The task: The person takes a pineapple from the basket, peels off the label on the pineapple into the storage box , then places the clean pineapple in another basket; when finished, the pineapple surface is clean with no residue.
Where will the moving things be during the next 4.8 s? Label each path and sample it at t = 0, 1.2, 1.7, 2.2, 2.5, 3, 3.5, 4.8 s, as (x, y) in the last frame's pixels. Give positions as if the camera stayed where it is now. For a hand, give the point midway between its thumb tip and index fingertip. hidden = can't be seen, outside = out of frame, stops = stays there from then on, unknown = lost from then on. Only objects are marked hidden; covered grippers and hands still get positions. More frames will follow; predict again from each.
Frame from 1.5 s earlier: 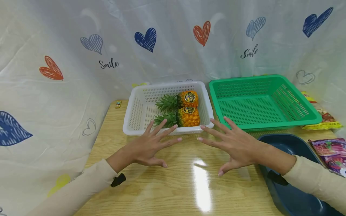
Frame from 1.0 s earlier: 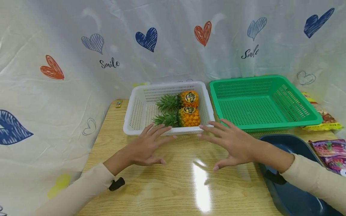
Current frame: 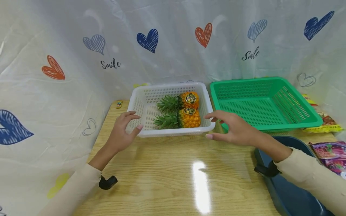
right hand: (205, 126) (191, 105) (187, 100) (182, 103) (181, 106) (178, 109) (178, 112) (180, 96)

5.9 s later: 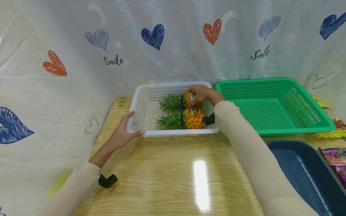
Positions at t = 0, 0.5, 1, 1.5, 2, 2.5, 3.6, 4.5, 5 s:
small orange pineapple with green crown: (186, 100) (186, 100) (187, 100) (187, 100) (187, 97) (188, 95) (195, 95) (201, 128) (202, 153)
round black and yellow label: (192, 96) (192, 96) (193, 95) (193, 94) (194, 91) (196, 89) (208, 87) (217, 121) (218, 144)
right hand: (187, 98) (187, 99) (188, 97) (188, 96) (189, 92) (190, 91) (199, 89) (206, 122) (206, 145)

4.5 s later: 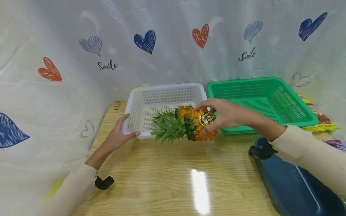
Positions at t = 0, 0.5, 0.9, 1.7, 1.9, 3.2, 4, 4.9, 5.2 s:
small orange pineapple with green crown: (192, 126) (194, 149) (195, 157) stops
round black and yellow label: (207, 119) (209, 141) (209, 150) (207, 152) stops
left hand: (132, 122) (131, 122) (131, 122) (131, 122) (132, 122) (128, 120) (162, 141) (185, 156) (184, 158)
right hand: (197, 121) (198, 142) (199, 152) (199, 150) (198, 150) (201, 153) stops

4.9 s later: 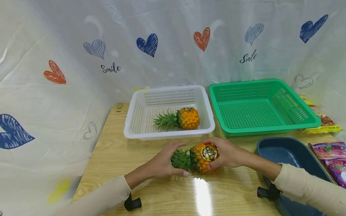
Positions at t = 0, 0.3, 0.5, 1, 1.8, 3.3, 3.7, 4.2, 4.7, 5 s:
round black and yellow label: (209, 154) (209, 154) (209, 154) (209, 154) (208, 154) (208, 155) (208, 155) (212, 155) (220, 156) (226, 156)
right hand: (204, 155) (203, 155) (204, 154) (209, 146) (205, 150) (208, 154) (208, 157) (213, 154) (221, 155) (227, 155)

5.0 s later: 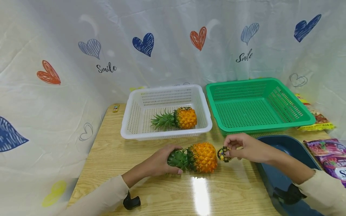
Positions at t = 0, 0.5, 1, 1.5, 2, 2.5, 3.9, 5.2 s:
round black and yellow label: (223, 155) (235, 155) (252, 156) (265, 157) (265, 153) (264, 155) stops
right hand: (224, 154) (236, 154) (251, 153) (265, 152) (266, 148) (261, 150) (249, 147) (198, 152)

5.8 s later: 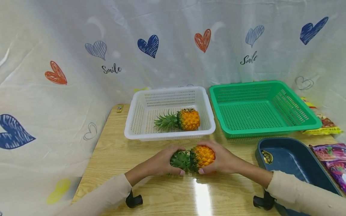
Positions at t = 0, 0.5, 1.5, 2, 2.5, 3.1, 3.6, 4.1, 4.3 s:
small orange pineapple with green crown: (197, 159) (197, 159) (211, 159) (225, 151) (233, 134) (240, 113) (243, 103) (251, 98) (252, 97)
left hand: (184, 160) (185, 160) (177, 150) (169, 134) (166, 132) (167, 138) stops
right hand: (196, 157) (196, 157) (211, 156) (226, 146) (236, 129) (243, 108) (245, 98) (252, 92) (254, 91)

